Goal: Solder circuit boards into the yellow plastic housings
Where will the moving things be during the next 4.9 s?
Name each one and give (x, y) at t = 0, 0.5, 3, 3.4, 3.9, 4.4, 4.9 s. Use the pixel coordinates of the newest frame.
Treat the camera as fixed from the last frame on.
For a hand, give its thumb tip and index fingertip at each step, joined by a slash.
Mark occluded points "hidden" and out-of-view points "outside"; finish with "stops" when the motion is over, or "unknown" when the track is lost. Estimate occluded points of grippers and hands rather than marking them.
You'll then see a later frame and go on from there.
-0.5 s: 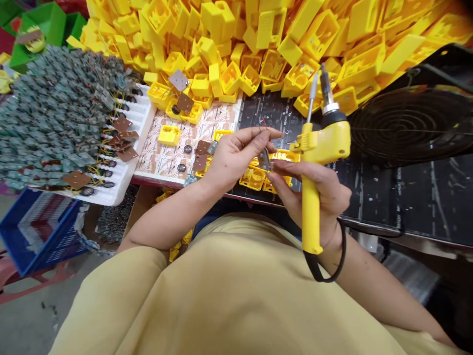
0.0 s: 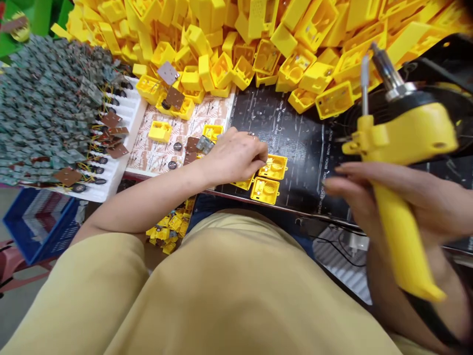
yellow soldering gun: (325, 181) (344, 206) hidden (293, 151) (318, 113) (307, 82) (295, 101)
wired circuit board with brown plate: (174, 98) (174, 98) (174, 98) (174, 98) (220, 87) (272, 126) (260, 148)
left hand: (258, 159)/(257, 164) (253, 165)/(253, 171) (263, 156)/(267, 155) (159, 97)/(165, 87) (202, 81)/(209, 83) (212, 115)/(215, 107) (251, 160)/(266, 140)

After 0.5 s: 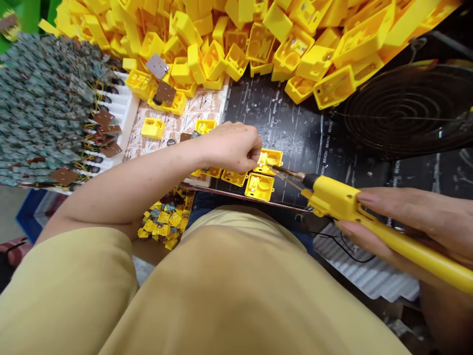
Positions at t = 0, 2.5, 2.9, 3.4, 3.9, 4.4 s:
yellow soldering gun: (340, 202) hidden (286, 145) (308, 103) (296, 69) (278, 90)
wired circuit board with brown plate: (165, 93) (165, 93) (165, 93) (208, 79) (263, 119) (248, 143)
left hand: (247, 161)/(247, 167) (256, 151)/(261, 150) (149, 93)/(155, 82) (188, 74)/(197, 76) (200, 110)/(206, 101) (237, 156)/(252, 135)

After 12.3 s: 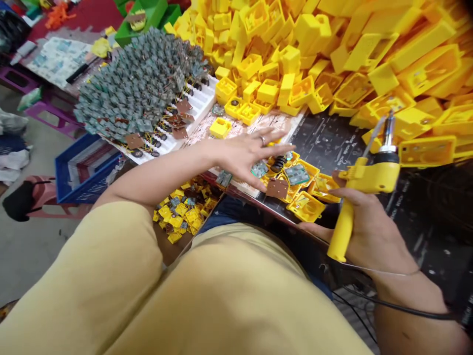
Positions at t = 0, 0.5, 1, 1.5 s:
yellow soldering gun: (366, 182) (263, 179) (380, 186) (348, 173)
yellow housing with black insert: (234, 106) (234, 106) (242, 116) (295, 169)
yellow plastic housing: (220, 128) (220, 128) (257, 128) (312, 199)
left hand: (259, 190)/(292, 148) (177, 175)/(184, 164) (251, 137)/(256, 117) (288, 176)/(294, 153)
right hand: (301, 223)/(327, 191) (228, 221)/(237, 196) (305, 208)/(330, 193) (289, 201)/(313, 181)

